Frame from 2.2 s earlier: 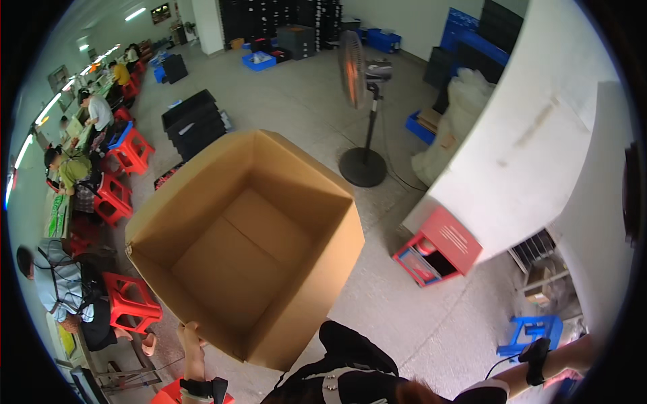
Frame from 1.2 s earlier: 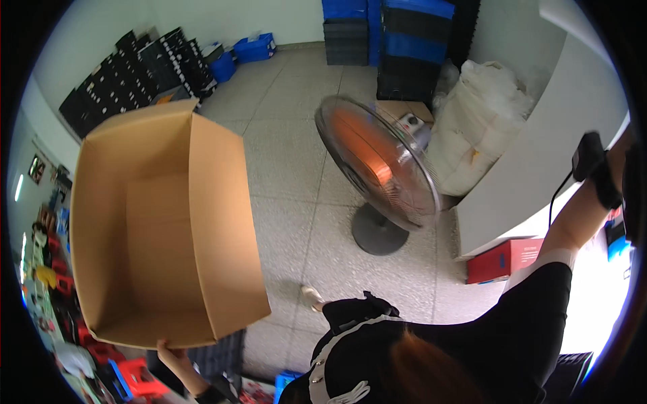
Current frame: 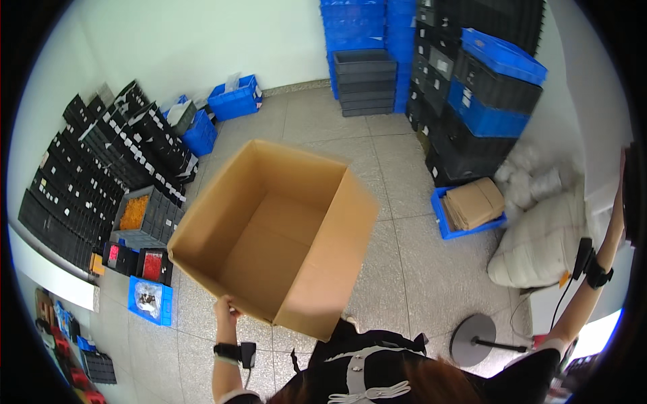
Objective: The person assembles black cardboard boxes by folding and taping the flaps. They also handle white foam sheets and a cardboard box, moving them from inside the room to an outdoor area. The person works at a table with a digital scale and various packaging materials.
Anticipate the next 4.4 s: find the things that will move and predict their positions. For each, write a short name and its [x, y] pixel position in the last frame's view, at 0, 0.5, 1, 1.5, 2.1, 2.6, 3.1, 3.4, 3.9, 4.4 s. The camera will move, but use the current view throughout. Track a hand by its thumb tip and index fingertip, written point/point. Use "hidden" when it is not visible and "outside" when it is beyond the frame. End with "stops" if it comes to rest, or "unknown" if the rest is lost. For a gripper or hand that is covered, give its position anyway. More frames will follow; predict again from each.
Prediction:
large open brown cardboard box: [273, 237] [270, 122] [281, 80] [293, 77] [305, 71] hidden hidden hidden hidden hidden
stack of white foam sheets: hidden [442, 30] [411, 49] [367, 70] [330, 63] [290, 83] [262, 140] [242, 190] [257, 341] outside
left hand: [229, 298]/[231, 296] [242, 156]/[243, 158] [258, 93]/[259, 94] [276, 85]/[275, 87] [308, 83]/[310, 85] [311, 71]/[323, 79] [300, 122]/[303, 140] [279, 166]/[291, 190] [292, 304]/[312, 324] outside

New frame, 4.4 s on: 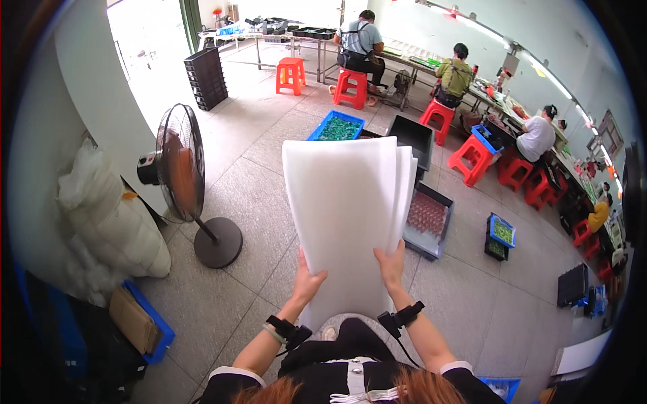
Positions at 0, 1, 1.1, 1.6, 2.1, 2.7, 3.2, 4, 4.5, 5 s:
stack of white foam sheets: [346, 222] [251, 63] [241, 61] [191, 62] [169, 58] [153, 60] [148, 63] [154, 56] [152, 54] [144, 55]
left hand: [325, 272]/[301, 247] [261, 82]/[244, 78] [253, 78]/[237, 76] [204, 70]/[192, 71] [179, 66]/[170, 65] [158, 64]/[157, 65] [152, 65]/[152, 67] [152, 59]/[153, 61] [149, 55]/[150, 57] [144, 54]/[142, 58]
right hand: [378, 250]/[394, 240] [255, 72]/[262, 69] [245, 69]/[253, 65] [198, 67]/[202, 66] [174, 61]/[177, 60] [161, 57]/[157, 60] [157, 55]/[155, 57] [162, 49]/[162, 51] [156, 51]/[157, 52] [146, 54]/[148, 53]

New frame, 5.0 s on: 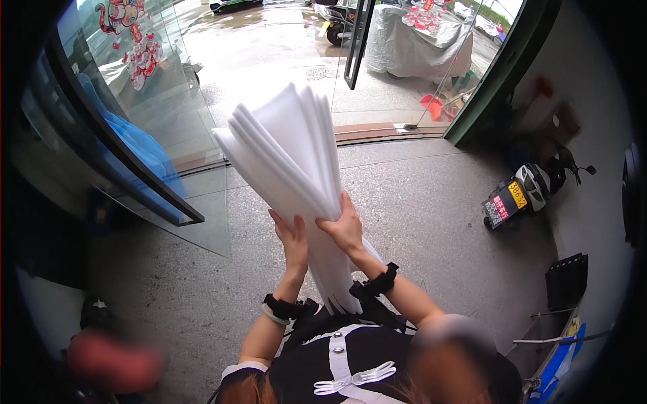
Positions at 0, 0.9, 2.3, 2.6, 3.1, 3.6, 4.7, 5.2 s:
stack of white foam sheets: [298, 187] [277, 16] [398, 8] [412, 8] [442, 19] [469, 34] [480, 49] [483, 52]
left hand: [303, 213]/[274, 206] [275, 31]/[271, 32] [392, 16]/[395, 20] [403, 12]/[404, 15] [436, 23]/[438, 26] [473, 27]/[476, 30] [479, 59]/[478, 64] [476, 62]/[477, 68]
right hand: [318, 221]/[346, 189] [271, 38]/[280, 27] [386, 16]/[393, 13] [403, 12]/[408, 9] [438, 24]/[441, 23] [474, 30]/[479, 34] [479, 48]/[485, 52] [483, 50]/[486, 51]

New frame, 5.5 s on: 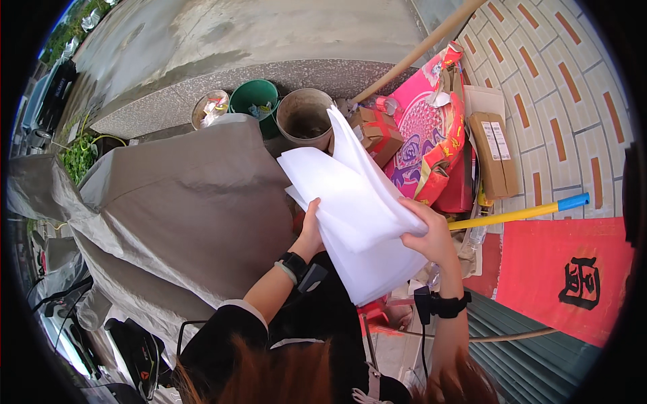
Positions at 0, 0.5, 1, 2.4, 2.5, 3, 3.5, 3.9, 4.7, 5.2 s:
stack of white foam sheets: [354, 207] [345, 115] [331, 114] [322, 107] [324, 107] [341, 125] [341, 125] hidden hidden hidden
red long-handled dustpan: [367, 321] [367, 321] [367, 321] [367, 321] [367, 321] [367, 321] [368, 323] [370, 326] [375, 335] [375, 335]
left hand: [320, 198]/[330, 200] [318, 112]/[290, 123] [308, 110]/[284, 118] [304, 131]/[306, 115] [302, 127]/[306, 112] [385, 211]/[393, 208] [438, 335]/[440, 333] [392, 382]/[400, 375] [373, 361]/[375, 351] [381, 383]/[383, 376]
right hand: [406, 236]/[404, 202] [407, 121]/[406, 115] [376, 117]/[377, 116] [355, 128]/[366, 126] [355, 161]/[366, 159] [431, 290]/[439, 280] [379, 373]/[372, 379] [392, 368]/[387, 371] unknown

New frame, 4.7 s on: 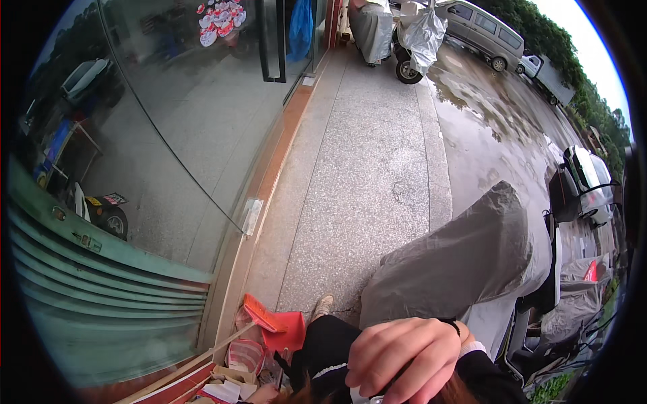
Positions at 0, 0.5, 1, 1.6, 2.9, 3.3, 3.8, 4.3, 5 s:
left hand: [285, 377]/[281, 377] [279, 322]/[275, 324] [292, 238]/[287, 241] [291, 121]/[290, 125] [209, 88]/[210, 91] [190, 101]/[192, 103] [116, 94]/[115, 96] [117, 120]/[119, 120] [65, 123]/[64, 125]
right hand: [416, 396]/[392, 395] [490, 122]/[459, 108] [387, 9]/[379, 1] outside [233, 8]/[236, 5] [188, 35]/[190, 32] [176, 51]/[178, 52] [114, 74]/[114, 75] [79, 106]/[79, 107]

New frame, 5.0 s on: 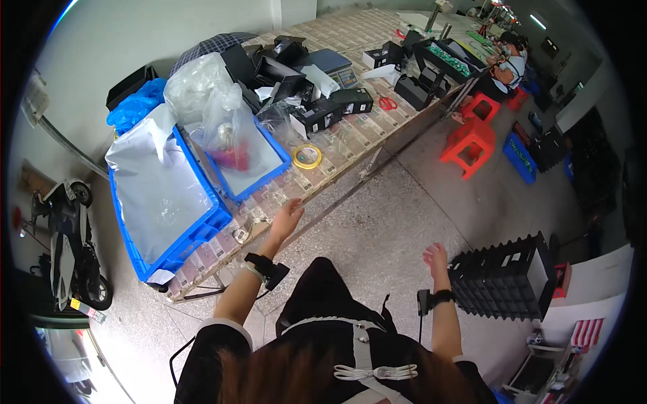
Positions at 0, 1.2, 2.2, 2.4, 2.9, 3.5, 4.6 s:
black printed packaging box: [315, 117] [338, 102] [362, 118] [352, 131] [350, 120] [350, 120] hidden
black printed packaging box: [351, 101] [366, 92] [370, 94] [368, 94] [370, 100] [350, 142] [358, 123]
small white wrapping sleeve: [319, 80] [319, 80] [319, 80] [319, 80] [319, 80] [319, 80] [335, 94]
left hand: [299, 209]/[297, 200] [338, 113]/[333, 114] [360, 127]/[358, 129] [352, 138]/[349, 141] [371, 100]/[354, 112] [312, 82]/[300, 73] [341, 102]/[339, 105]
right hand: [428, 248]/[431, 243] [373, 106]/[374, 88] [368, 111]/[365, 113] [367, 100]/[365, 89] [376, 93]/[373, 91] [358, 135]/[363, 129] [355, 118]/[354, 130]

